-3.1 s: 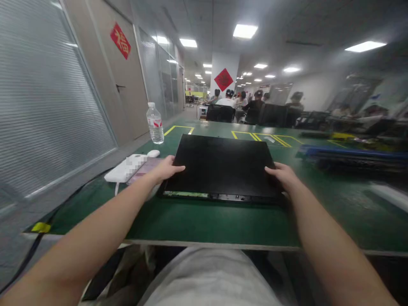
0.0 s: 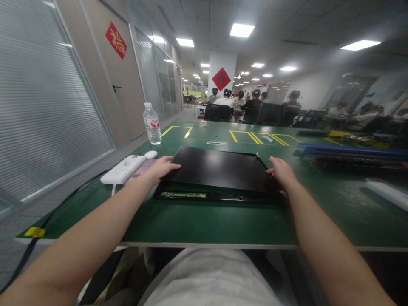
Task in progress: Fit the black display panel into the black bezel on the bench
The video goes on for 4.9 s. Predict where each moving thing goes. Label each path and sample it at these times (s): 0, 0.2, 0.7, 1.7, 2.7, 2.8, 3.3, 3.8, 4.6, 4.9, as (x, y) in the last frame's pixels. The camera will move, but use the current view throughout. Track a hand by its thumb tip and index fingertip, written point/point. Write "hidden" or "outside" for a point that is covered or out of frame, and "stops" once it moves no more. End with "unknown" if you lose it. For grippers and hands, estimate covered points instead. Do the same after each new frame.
left hand: (184, 168)/(179, 160) (184, 168)/(179, 161) (185, 167)/(180, 162) (184, 167)/(179, 160) (184, 169)/(181, 163) (184, 169)/(181, 163) (186, 170)/(181, 164) (184, 169)/(180, 162) (182, 173)/(178, 168) (180, 173)/(178, 167)
right hand: (269, 158)/(267, 161) (269, 158)/(267, 162) (268, 159)/(267, 162) (268, 161)/(266, 164) (267, 165)/(265, 167) stops

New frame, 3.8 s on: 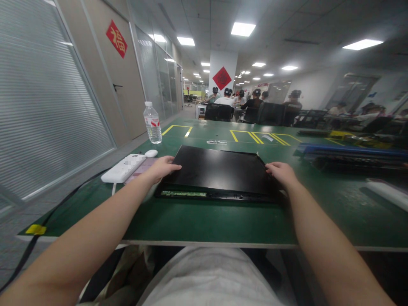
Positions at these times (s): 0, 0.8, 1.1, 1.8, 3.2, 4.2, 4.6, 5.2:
left hand: (184, 168)/(180, 161) (182, 172)/(178, 167) (181, 172)/(178, 167) (181, 172)/(176, 168) (179, 189)/(186, 179) (169, 175)/(182, 169) stops
right hand: (267, 166)/(265, 169) (267, 166)/(265, 168) (267, 167)/(265, 169) (267, 167)/(265, 169) (261, 172)/(257, 172) (271, 178)/(264, 174) stops

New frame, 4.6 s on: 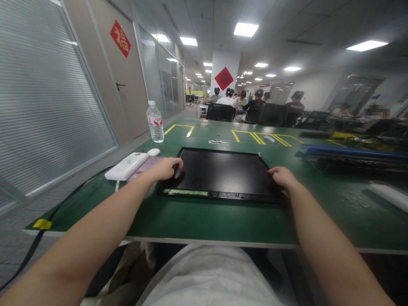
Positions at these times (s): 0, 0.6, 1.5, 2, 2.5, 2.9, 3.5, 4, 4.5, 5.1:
left hand: (170, 172)/(181, 170) (171, 171)/(182, 169) (177, 188)/(186, 169) (177, 187)/(187, 168) (177, 186)/(187, 169) (178, 168)/(180, 164) (176, 167)/(181, 157) (180, 158)/(177, 153) (184, 160)/(183, 156) (187, 165)/(181, 164)

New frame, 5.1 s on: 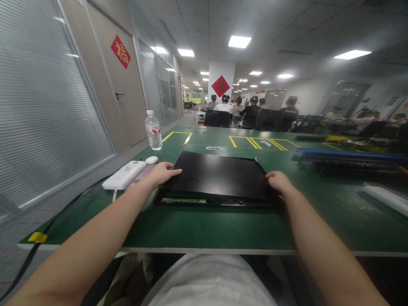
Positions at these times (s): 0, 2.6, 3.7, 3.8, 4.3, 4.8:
black display panel: (217, 173) (289, 162) (283, 164) stops
left hand: (185, 172)/(179, 171) (172, 178)/(180, 174) stops
right hand: (269, 182)/(264, 178) (303, 167)/(310, 165) (296, 173)/(301, 171) (295, 174)/(300, 172) (293, 174)/(297, 171) (290, 174)/(294, 171)

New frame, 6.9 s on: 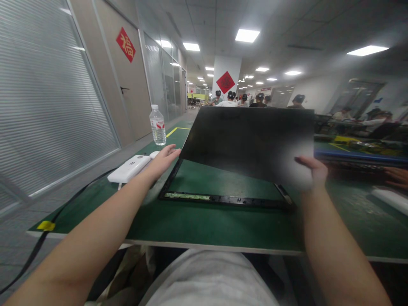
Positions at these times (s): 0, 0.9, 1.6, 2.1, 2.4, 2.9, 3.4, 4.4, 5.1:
black display panel: (245, 142) (231, 147) (226, 160) (227, 160) (226, 161) (228, 158) (226, 162) (225, 163) (225, 165)
left hand: (181, 150)/(178, 144) (187, 162)/(179, 155) (188, 169)/(184, 158) (189, 169)/(183, 155) (189, 170)/(183, 158) (188, 167)/(182, 155) (188, 169)/(181, 159) unknown
right hand: (297, 157)/(299, 152) (275, 164)/(276, 158) (270, 169)/(269, 166) (269, 167)/(269, 166) (269, 168)/(269, 168) (271, 166)/(272, 166) unknown

